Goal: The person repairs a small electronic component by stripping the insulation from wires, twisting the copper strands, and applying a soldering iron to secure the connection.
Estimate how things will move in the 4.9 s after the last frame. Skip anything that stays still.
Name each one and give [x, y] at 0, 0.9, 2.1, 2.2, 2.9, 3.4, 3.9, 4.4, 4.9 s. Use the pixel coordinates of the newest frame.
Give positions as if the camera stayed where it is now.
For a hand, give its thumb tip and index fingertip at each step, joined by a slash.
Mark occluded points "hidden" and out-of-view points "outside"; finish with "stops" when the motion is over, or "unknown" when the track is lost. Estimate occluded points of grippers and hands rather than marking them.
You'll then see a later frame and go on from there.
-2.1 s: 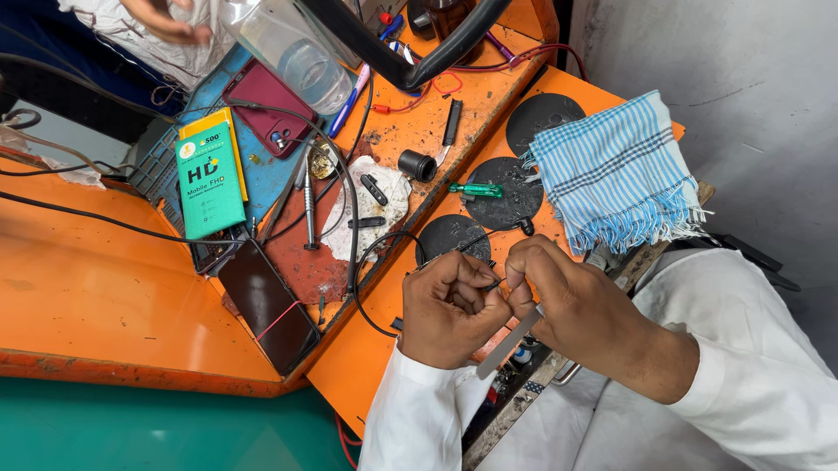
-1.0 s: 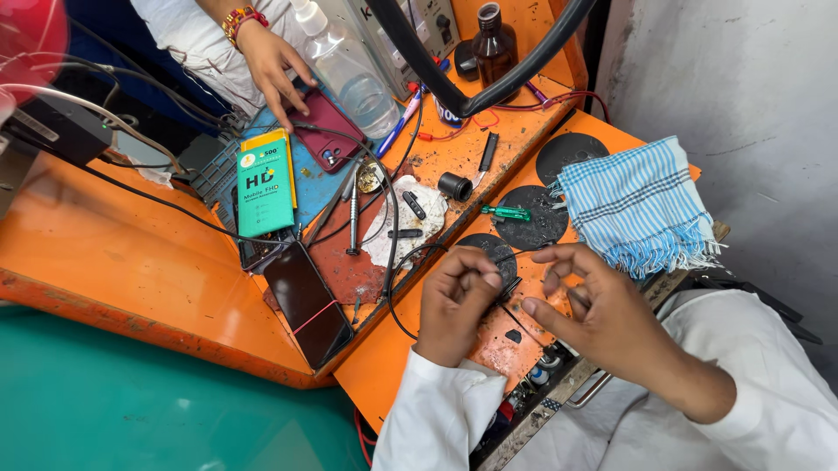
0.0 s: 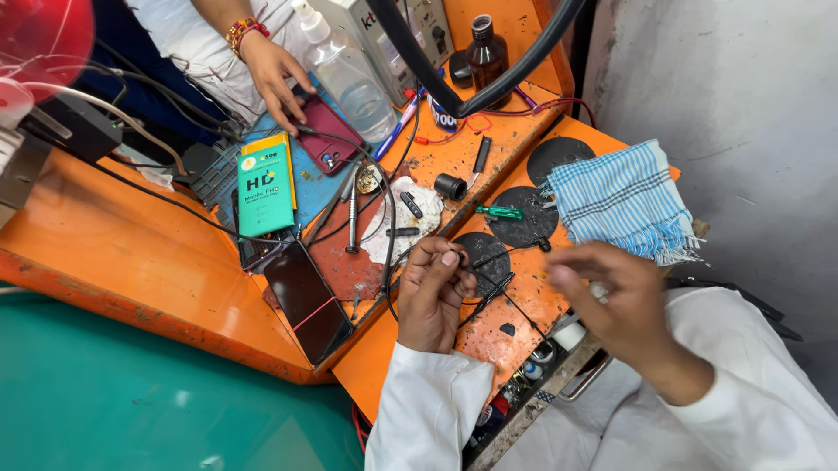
thin black earphone cable: [471, 270] [476, 272] [467, 268] [468, 265] [479, 261] [465, 258] [479, 258] [450, 271] [445, 282]
left hand: [449, 253]/[448, 249] [468, 266]/[467, 265] [452, 256]/[450, 253] [450, 258]/[453, 249] [474, 260]/[474, 257] [453, 248]/[456, 247] [474, 257]/[476, 247] [407, 251]/[422, 253] [401, 258]/[413, 256]
right hand: [562, 276]/[556, 264] [479, 280]/[479, 270] [476, 277]/[470, 278] [479, 278]/[469, 274] [487, 265]/[485, 261] [472, 263]/[470, 264] [482, 270]/[481, 251] [557, 376]/[521, 334] [716, 431]/[669, 347]

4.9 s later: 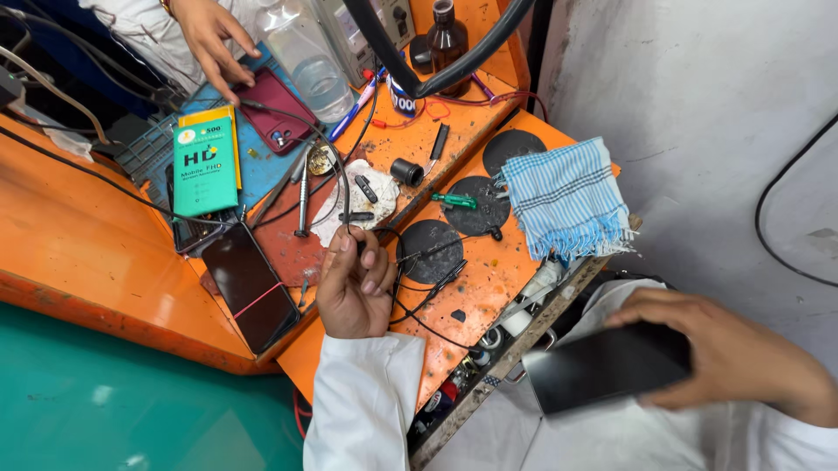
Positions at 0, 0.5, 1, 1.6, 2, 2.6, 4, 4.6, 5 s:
thin black earphone cable: [390, 266] [395, 262] [380, 229] [372, 241] [365, 238] [379, 238] [441, 265] [425, 248] [418, 230]
yellow-handled soldering iron: hidden hidden hidden outside outside [487, 134] [494, 190] [471, 180] [448, 124]
black cylindrical eye loupe: [406, 173] [406, 173] [406, 173] [406, 173] [406, 173] [406, 173] hidden [436, 221] [424, 166]
black smartphone: [609, 368] [576, 267] hidden hidden hidden hidden hidden hidden hidden
left hand: [344, 240]/[357, 239] [356, 242]/[370, 241] [377, 214]/[384, 207] [378, 224]/[377, 221] [355, 215]/[353, 212] [382, 234]/[379, 227] [441, 267]/[446, 268] [424, 245]/[432, 241] [410, 227]/[415, 224]
right hand: [638, 404]/[601, 328] [546, 274]/[568, 247] [483, 230]/[472, 207] outside [381, 3]/outside [505, 143]/[509, 138] [462, 243]/[480, 222] [448, 236]/[460, 207] [434, 183]/[443, 156]

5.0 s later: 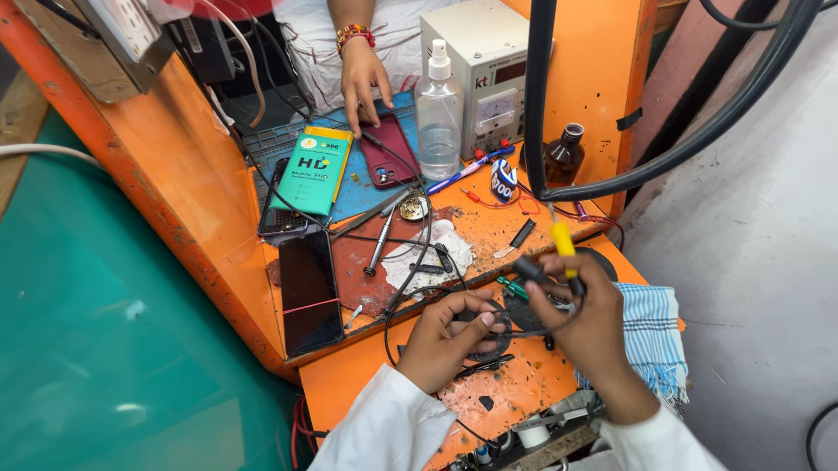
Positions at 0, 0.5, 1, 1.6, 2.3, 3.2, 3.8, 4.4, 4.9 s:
thin black earphone cable: [495, 321] [463, 308] [482, 276] [475, 274] [471, 276] [477, 284] [511, 319] [499, 323] [507, 325]
yellow-handled soldering iron: [563, 242] [520, 203] [549, 308] [523, 319] [521, 321] [557, 309] [547, 313] [615, 376] [584, 348]
black cylindrical eye loupe: [529, 270] [463, 224] stops
left hand: [489, 315]/[493, 313] [471, 303]/[467, 293] [486, 274]/[479, 269] [478, 278]/[470, 271] [474, 280]/[468, 274] [481, 287]/[475, 280] [507, 327]/[503, 316] [501, 330]/[498, 324] [503, 329]/[497, 322]
right hand: [528, 286]/[547, 267] [500, 240]/[509, 223] [546, 315]/[558, 309] [516, 331]/[518, 301] [515, 333]/[514, 306] [547, 322]/[550, 294] [527, 321]/[534, 308] [592, 381]/[599, 361] [549, 354]/[578, 344]

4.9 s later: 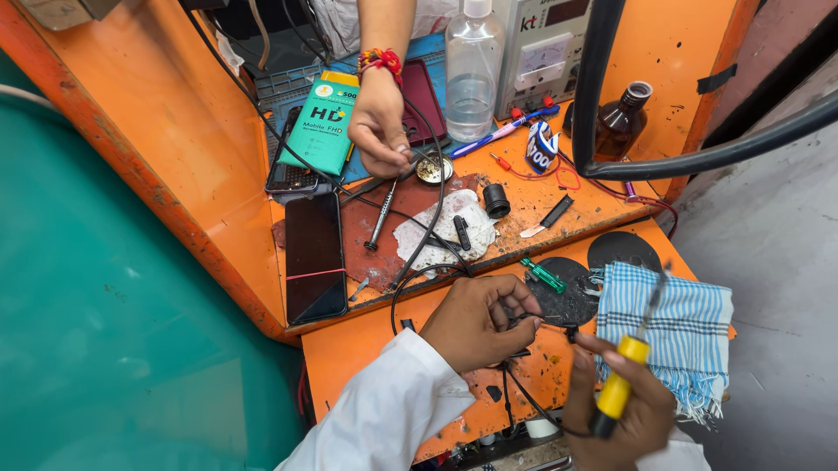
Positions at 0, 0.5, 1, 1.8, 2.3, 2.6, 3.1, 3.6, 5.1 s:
thin black earphone cable: [540, 323] [550, 322] [544, 326] [546, 324] [546, 323] [544, 322] [549, 324] [545, 321] [511, 278]
yellow-handled soldering iron: [627, 360] [615, 327] [604, 327] [600, 324] [593, 323] [597, 322] [599, 320] [597, 321] [570, 309]
left hand: [534, 328]/[528, 318] [542, 329]/[539, 320] [539, 334]/[540, 324] [543, 332]/[542, 321] [541, 323]/[541, 319] [542, 316]/[538, 311] [543, 330]/[543, 322] [539, 324]/[535, 324] [515, 285]/[508, 281]
right hand: [584, 360]/[621, 355] [569, 333]/[605, 319] [564, 334]/[593, 324] [562, 331]/[592, 321] [555, 333]/[586, 320] [557, 333]/[588, 321] [560, 329]/[591, 318] [555, 328]/[591, 317] [565, 320]/[573, 292]

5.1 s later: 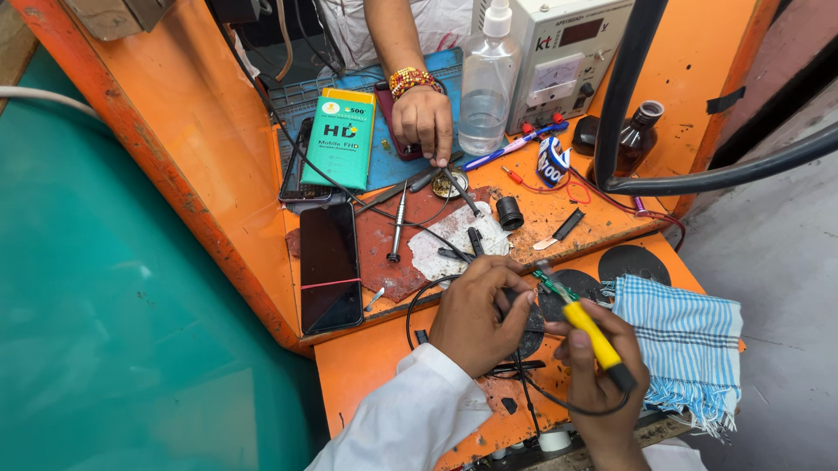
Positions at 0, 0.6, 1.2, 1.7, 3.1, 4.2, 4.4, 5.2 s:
thin black earphone cable: [524, 290] [520, 260] [517, 256] [509, 259] [506, 265] stops
yellow-handled soldering iron: [581, 322] [554, 261] [553, 262] [553, 263] [627, 325] [571, 317] [571, 317] [561, 323]
left hand: [528, 298]/[521, 294] [525, 279]/[513, 267] [519, 273]/[513, 266] [513, 272]/[505, 266] stops
right hand: [577, 332]/[584, 305] [542, 274]/[551, 242] [546, 271]/[553, 243] [545, 271]/[553, 244] [661, 334]/[624, 313] [566, 319]/[577, 298] [564, 320]/[577, 298] [552, 328]/[565, 305]

